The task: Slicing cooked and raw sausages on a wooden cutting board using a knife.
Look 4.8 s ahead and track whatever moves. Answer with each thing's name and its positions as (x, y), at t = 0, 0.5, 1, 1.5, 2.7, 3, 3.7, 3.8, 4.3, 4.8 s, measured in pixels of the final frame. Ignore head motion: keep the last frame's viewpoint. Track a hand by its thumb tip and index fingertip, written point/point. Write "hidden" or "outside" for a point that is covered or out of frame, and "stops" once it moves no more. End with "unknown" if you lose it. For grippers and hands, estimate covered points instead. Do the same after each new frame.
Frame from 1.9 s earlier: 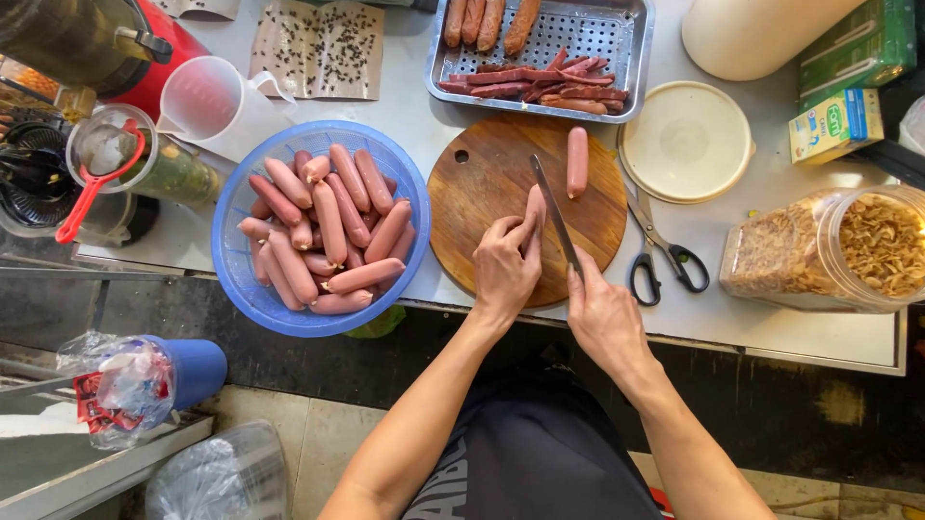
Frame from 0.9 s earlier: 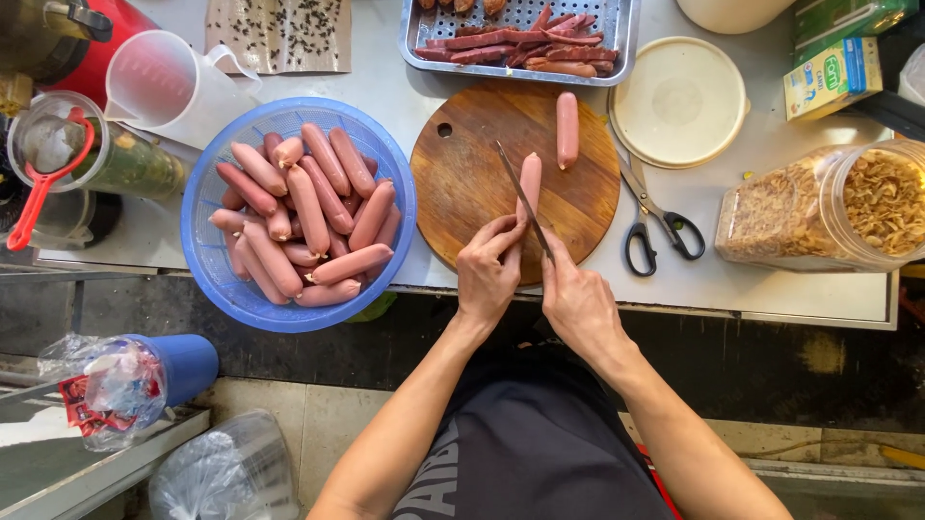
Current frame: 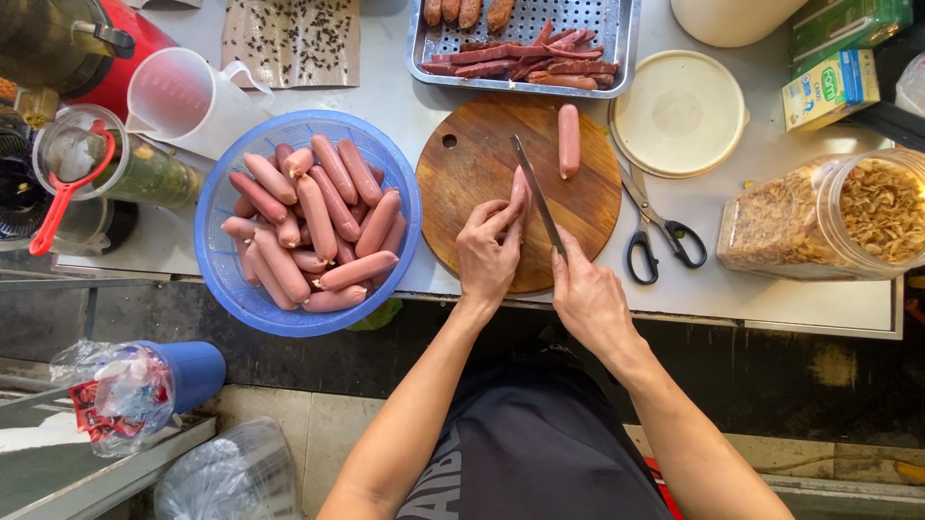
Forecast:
long kitchen knife: (541, 202) (535, 200) (536, 194) (605, 202) (549, 206) (537, 210) (516, 196) (520, 203) (556, 204) (534, 206)
pink sausage: (517, 201) (526, 196) (534, 184) (547, 143) (544, 134) stops
pink sausage: (334, 169) (334, 169) (334, 169) (334, 169) (510, 208) (509, 206) (511, 198) (511, 197) (516, 198) (513, 206)
left hand: (521, 217)/(517, 197) (522, 231)/(524, 213) (527, 229)/(530, 211) (550, 157)/(536, 135) (521, 225)/(512, 201) (517, 219)/(516, 202) (514, 243)/(516, 225) (512, 244)/(515, 226) (534, 230)/(522, 218) (518, 219)/(511, 207)
right hand: (557, 256)/(559, 222) (548, 252)/(550, 216) (552, 254)/(554, 219) (605, 253)/(612, 227) (560, 258)/(563, 228) (551, 264)/(552, 233) (540, 257)/(537, 219) (542, 263)/(538, 224) (566, 261)/(567, 231) (553, 261)/(554, 232)

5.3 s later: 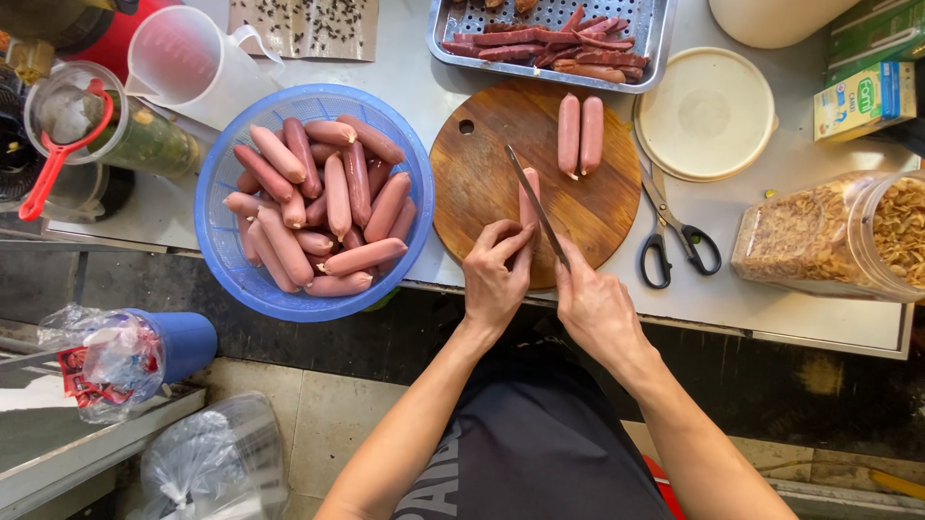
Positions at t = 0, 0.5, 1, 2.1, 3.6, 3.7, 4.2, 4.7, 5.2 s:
long kitchen knife: (539, 208) (530, 210) (633, 201) (618, 193) (529, 212) (523, 216) (560, 204) (534, 200) (525, 189)
pink sausage: (528, 204) (530, 196) (555, 128) (549, 119) stops
pink sausage: (387, 207) (387, 207) (387, 207) (377, 196) (520, 197) (523, 197) (512, 194) (521, 204) (523, 196)
left hand: (528, 242)/(529, 224) (527, 243)/(528, 225) (564, 140)/(542, 112) (395, 195)/(380, 194) (515, 243)/(518, 224) (514, 246)/(518, 227) (532, 218)/(515, 206) (525, 221)/(520, 203) (522, 238)/(521, 220)
right hand: (557, 261)/(555, 222) (558, 272)/(554, 233) (630, 257)/(636, 232) (618, 247)/(625, 225) (546, 268)/(545, 228) (544, 273)/(541, 233) (569, 261)/(572, 232) (553, 255)/(553, 217) (547, 251)/(545, 212)

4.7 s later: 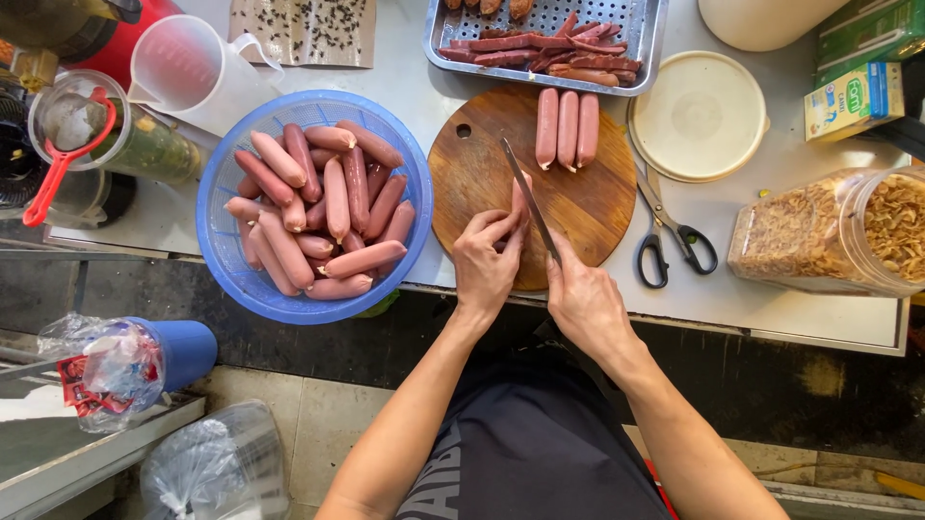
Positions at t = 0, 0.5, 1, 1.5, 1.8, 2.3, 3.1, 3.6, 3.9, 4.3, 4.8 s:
long kitchen knife: (532, 204) (522, 193) (548, 210) (628, 191) (607, 195) (567, 208) (503, 190) (508, 217) (515, 206) (538, 207) (519, 204)
pink sausage: (519, 208) (520, 200) (521, 203) (538, 120) (520, 122) stops
pink sausage: (337, 199) (337, 199) (337, 199) (337, 199) (339, 193) (342, 182) (497, 201) (496, 199) (497, 208) (510, 206) (501, 208)
left hand: (523, 225)/(518, 207) (520, 242)/(519, 224) (530, 229)/(521, 213) (537, 128)/(518, 109) (397, 153)/(382, 149) (372, 172)/(362, 173) (502, 237)/(503, 215) (495, 251)/(496, 229) (504, 240)/(501, 225) (517, 220)/(496, 218) (504, 223)/(505, 205)
right hand: (551, 258)/(551, 220) (545, 254)/(542, 216) (563, 264)/(563, 228) (623, 251)/(631, 226) (603, 252)/(609, 230) (570, 261)/(576, 236) (532, 253)/(529, 217) (531, 271)/(527, 235) (535, 266)/(532, 233) (552, 264)/(553, 234) (537, 256)/(535, 223)

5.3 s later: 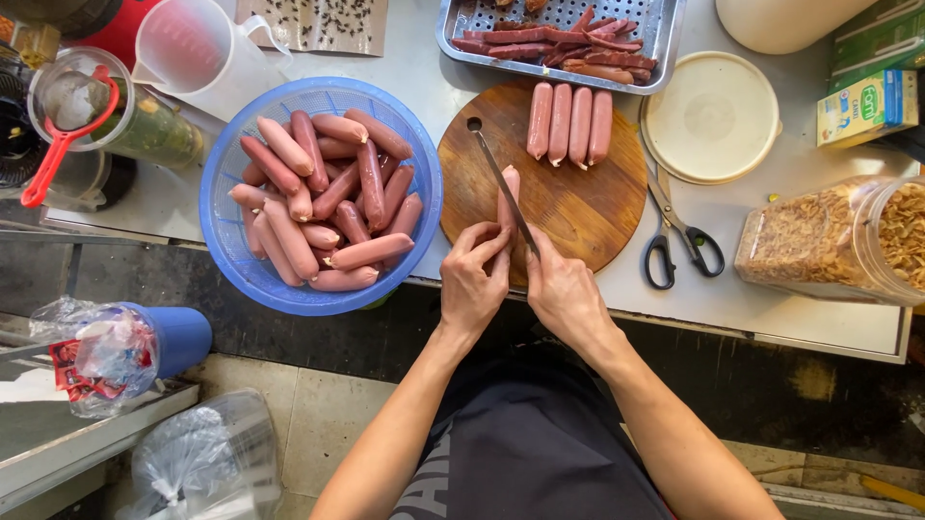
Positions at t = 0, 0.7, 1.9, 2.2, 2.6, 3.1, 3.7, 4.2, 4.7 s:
long kitchen knife: (509, 196) (572, 206) (548, 210) (526, 215) (498, 197) (507, 217) (542, 211) (520, 206) (504, 199)
pink sausage: (507, 204) (504, 183) (512, 120) stops
pink sausage: (340, 129) (340, 129) (481, 201) (498, 216) (496, 214) (499, 210) (492, 209) (502, 213) (504, 210)
left hand: (506, 244)/(508, 226) (513, 199)/(499, 183) (480, 218)/(476, 191) (502, 232)/(498, 208) (499, 246)/(498, 228) (495, 255)/(497, 234) (508, 227)/(489, 220) (506, 232)/(503, 216) (501, 250)/(503, 232)
right hand: (533, 258)/(531, 223) (576, 267)/(580, 240) (560, 264)/(562, 240) (545, 268)/(544, 236) (526, 259)/(522, 224) (529, 273)/(522, 235) (555, 267)/(554, 234) (536, 258)/(534, 224) (527, 263)/(526, 226)

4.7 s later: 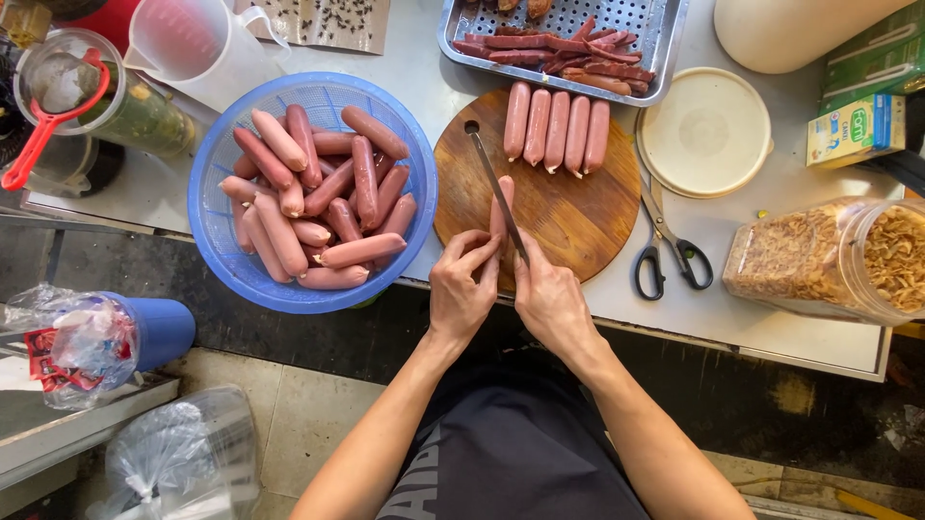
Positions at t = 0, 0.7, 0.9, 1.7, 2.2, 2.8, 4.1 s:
long kitchen knife: (500, 199) (502, 218) (538, 212) (564, 200) (557, 209) (550, 227) (538, 231)
pink sausage: (500, 211) (503, 202) (499, 214) (487, 118) stops
pink sausage: (374, 131) (374, 131) (374, 131) (338, 118) (426, 176) (517, 235) (520, 230)
left hand: (496, 252)/(498, 233) (497, 251)/(498, 233) (506, 230)/(488, 212) (412, 106)/(403, 106) (389, 101)/(378, 79) (521, 239)/(513, 217) (519, 266)/(519, 245)
right hand: (522, 265)/(522, 227) (527, 281)/(525, 241) (547, 275)/(549, 242) (567, 259)/(572, 233) (563, 268)/(565, 245) (561, 283)/(564, 252) (550, 291)/(548, 254)

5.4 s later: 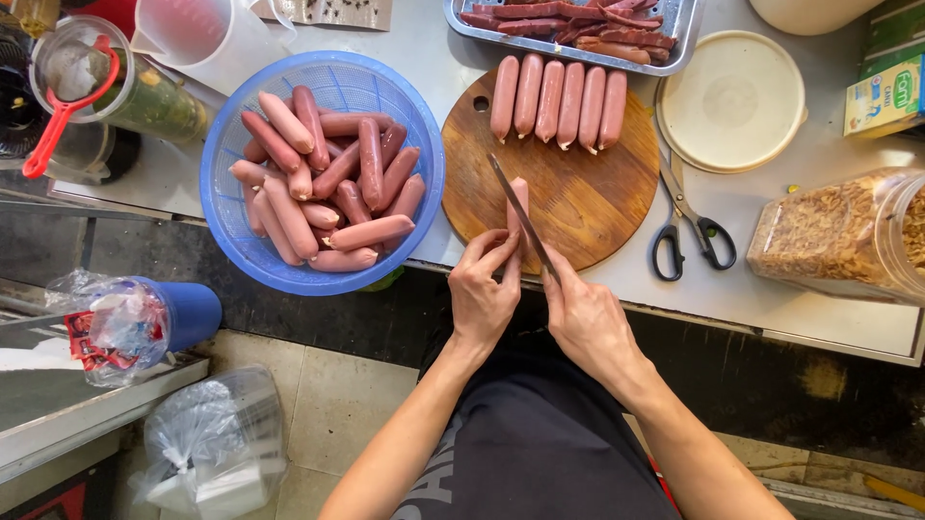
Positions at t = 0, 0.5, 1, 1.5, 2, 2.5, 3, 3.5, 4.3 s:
long kitchen knife: (525, 220) (520, 220) (715, 208) (721, 230) (731, 209) (643, 194) (556, 215) (532, 196) (534, 231)
pink sausage: (516, 214) (519, 205) (631, 160) (641, 130) (631, 119) stops
dark pink sausage: (370, 162) (370, 162) (370, 162) (370, 162) (370, 162) (354, 157) (522, 211) stops
left hand: (516, 251)/(515, 231) (515, 258)/(516, 238) (625, 178)/(606, 156) (632, 124)/(629, 110) (626, 134)/(608, 109) (380, 151)/(343, 145) (530, 227)/(522, 209) (529, 252)/(529, 230) (525, 268)/(528, 245)
right hand: (547, 272)/(544, 233) (547, 280)/(544, 241) (692, 274)/(694, 260) (702, 284)/(698, 280) (699, 265)/(693, 283) (632, 255)/(632, 252) (569, 269)/(571, 239) (553, 258)/(552, 223) (556, 289)/(554, 254)

